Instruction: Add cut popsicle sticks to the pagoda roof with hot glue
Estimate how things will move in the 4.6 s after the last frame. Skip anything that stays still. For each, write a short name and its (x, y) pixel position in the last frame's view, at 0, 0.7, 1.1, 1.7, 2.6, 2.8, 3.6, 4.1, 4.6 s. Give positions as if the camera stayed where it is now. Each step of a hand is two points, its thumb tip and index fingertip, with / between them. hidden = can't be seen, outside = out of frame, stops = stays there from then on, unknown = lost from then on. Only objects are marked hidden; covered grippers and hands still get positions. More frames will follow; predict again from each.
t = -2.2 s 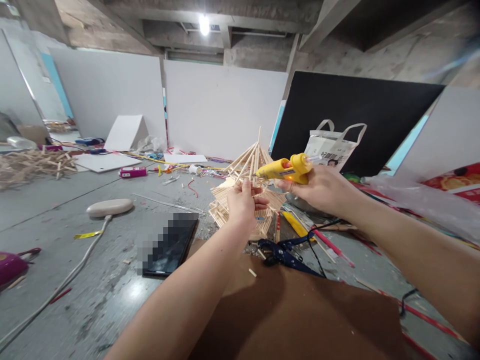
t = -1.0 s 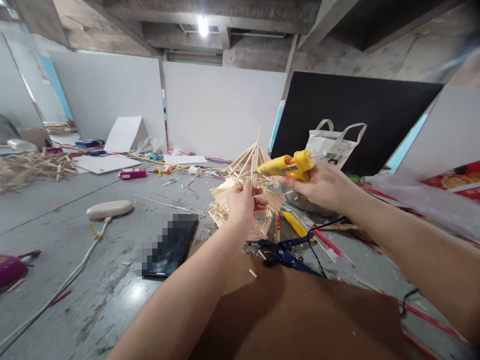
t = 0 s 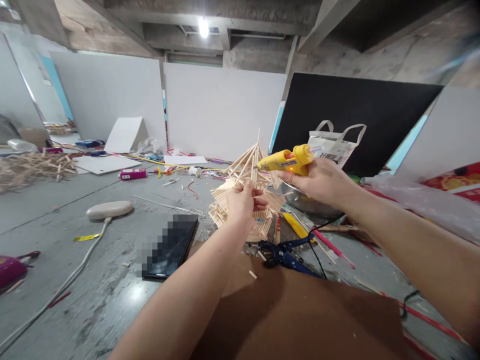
yellow hot glue gun: (290, 160) (291, 151) (289, 150) (288, 148) (288, 150) (288, 154) (320, 181) (343, 201) (342, 238)
left hand: (251, 181)/(256, 187) (252, 181)/(256, 187) (251, 181)/(256, 187) (251, 181)/(256, 188) (251, 181)/(255, 187) (251, 180)/(255, 188) (251, 183)/(256, 187) (263, 195)/(265, 195) (295, 211)/(292, 226)
right hand: (279, 173)/(282, 175) (280, 164)/(283, 167) (278, 161)/(283, 165) (277, 160)/(283, 165) (277, 163)/(284, 168) (279, 167)/(285, 172) unknown

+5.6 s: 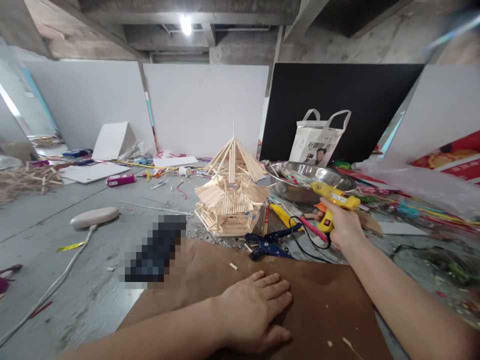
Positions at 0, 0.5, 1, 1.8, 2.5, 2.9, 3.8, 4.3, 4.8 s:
yellow hot glue gun: (331, 201) (331, 212) (331, 219) (330, 222) (329, 227) stops
red and clear chopstick wrapper: (266, 218) (266, 218) (266, 218) (266, 218) (266, 217) (265, 216) (285, 196) (271, 201) (285, 197)
left hand: (295, 345)/(297, 297) (292, 344)/(294, 297) (293, 343)/(295, 298) (295, 328)/(294, 286) (295, 314)/(290, 272) (292, 316)/(288, 273) (299, 316)/(293, 268) (296, 308)/(288, 273) (278, 279)/(273, 277)

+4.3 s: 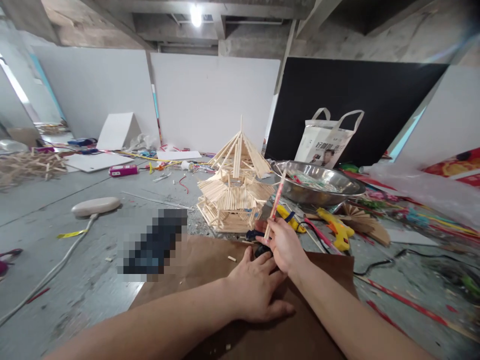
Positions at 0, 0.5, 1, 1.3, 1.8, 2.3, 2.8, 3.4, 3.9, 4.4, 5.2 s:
red and clear chopstick wrapper: (277, 201) (292, 197) (254, 209) (277, 227) (270, 229) (278, 232) (264, 238) (285, 264) stops
wooden chopstick: hidden hidden hidden hidden (281, 216) (302, 209) (397, 208) (281, 263) (267, 252) (265, 242) (266, 229)
wooden chopstick: hidden hidden hidden hidden (284, 218) (304, 212) (400, 209) (288, 267) (272, 253) (280, 239) (272, 231)
left hand: (299, 315)/(291, 277) (280, 283)/(275, 279) (252, 218)/(255, 229) (270, 234)/(269, 250) (268, 233)/(267, 249) (272, 239)/(271, 253) (252, 246)/(250, 247) (288, 271)/(284, 283) (277, 258)/(271, 267) (271, 250)/(267, 258) (266, 243)/(269, 255)
right hand: (268, 218)/(268, 219) (280, 211)/(279, 213) (250, 241)/(245, 239) (295, 209)/(275, 206) (266, 224)/(249, 227) (324, 191)/(311, 195) outside/(453, 173) (295, 201)/(292, 206) (274, 214)/(270, 215) (278, 211)/(281, 218) (273, 213)/(269, 218)

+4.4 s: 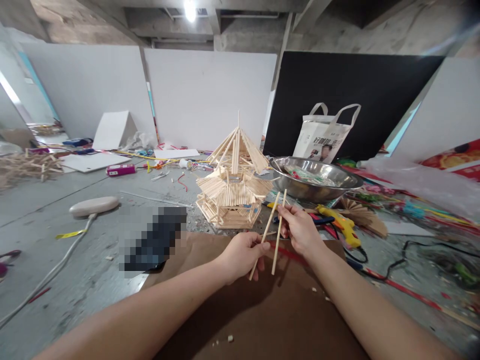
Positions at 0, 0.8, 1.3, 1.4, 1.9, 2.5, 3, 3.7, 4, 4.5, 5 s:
wooden chopstick: (265, 236) (266, 223) (275, 213) (264, 200) (229, 178) (228, 182) (222, 245) (239, 222) (229, 198) (229, 177) (229, 173)
wooden chopstick: (279, 232) (272, 224) (266, 221) (268, 218) (254, 238) (253, 239) (253, 239) (261, 223) stops
left hand: (270, 243)/(267, 251) (266, 236)/(268, 248) (271, 237)/(273, 248) (261, 226)/(265, 225) (230, 196)/(228, 185) (230, 194)/(228, 181) (232, 188)/(233, 177) (244, 184)/(245, 183) (233, 181)/(234, 184) (230, 176)/(235, 178) (231, 174)/(235, 178)
right hand: (277, 205)/(280, 212) (272, 207)/(268, 212) (277, 202)/(277, 207) (276, 203)/(272, 204) (261, 215)/(258, 216) (256, 219)/(254, 221) (256, 219)/(253, 222) (231, 251)/(236, 263) (235, 240)/(234, 248) (231, 252)/(232, 260) (231, 251)/(232, 259)

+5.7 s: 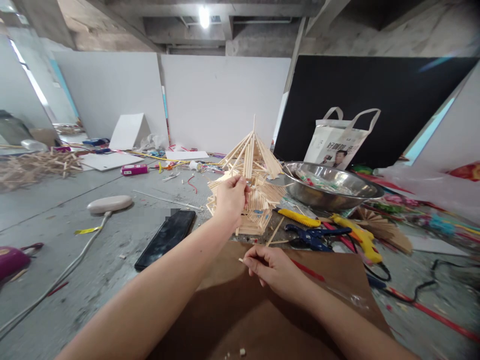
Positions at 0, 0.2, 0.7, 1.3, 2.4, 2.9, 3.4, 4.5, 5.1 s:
blue cutting pliers: (312, 237) (312, 237) (312, 237) (312, 237) (321, 211) (378, 185) hidden (302, 218) (296, 218)
wooden chopstick: (245, 177) (245, 177) (245, 177) (244, 181) (282, 196) (308, 208) (312, 212) (296, 201) (295, 202)
left hand: (247, 179)/(249, 184) (250, 182)/(250, 184) (248, 179)/(252, 183) (246, 182)/(240, 182) (278, 204)/(275, 197) (296, 222)/(288, 194) (301, 223)/(296, 216) (290, 212)/(275, 215) (290, 213)/(276, 214)
right hand: (244, 259)/(244, 268) (244, 259)/(245, 268) (244, 259)/(246, 268) (270, 230)/(268, 236) (337, 227)/(331, 214) (359, 204)/(346, 200) unknown

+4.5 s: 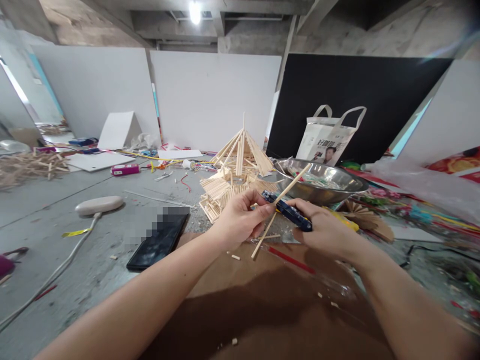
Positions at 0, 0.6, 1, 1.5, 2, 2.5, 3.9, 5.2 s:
blue cutting pliers: (289, 211) (285, 212) (285, 212) (283, 213) (276, 214) (286, 229) stops
wooden chopstick: (282, 195) (281, 196) (281, 198) (283, 198) (277, 201) (288, 219) stops
left hand: (276, 206)/(263, 209) (276, 206)/(264, 208) (275, 208)/(264, 210) (271, 211)/(272, 214) (266, 214)/(272, 217) (277, 227)/(284, 228) (274, 233)/(279, 234) (277, 232)/(280, 237)
right hand: (298, 230)/(280, 211) (293, 229)/(281, 217) (292, 229)/(282, 221) (287, 226)/(286, 221) (281, 226)/(273, 211) (292, 243)/(282, 228) (286, 244)/(281, 228) (288, 244)/(286, 235)

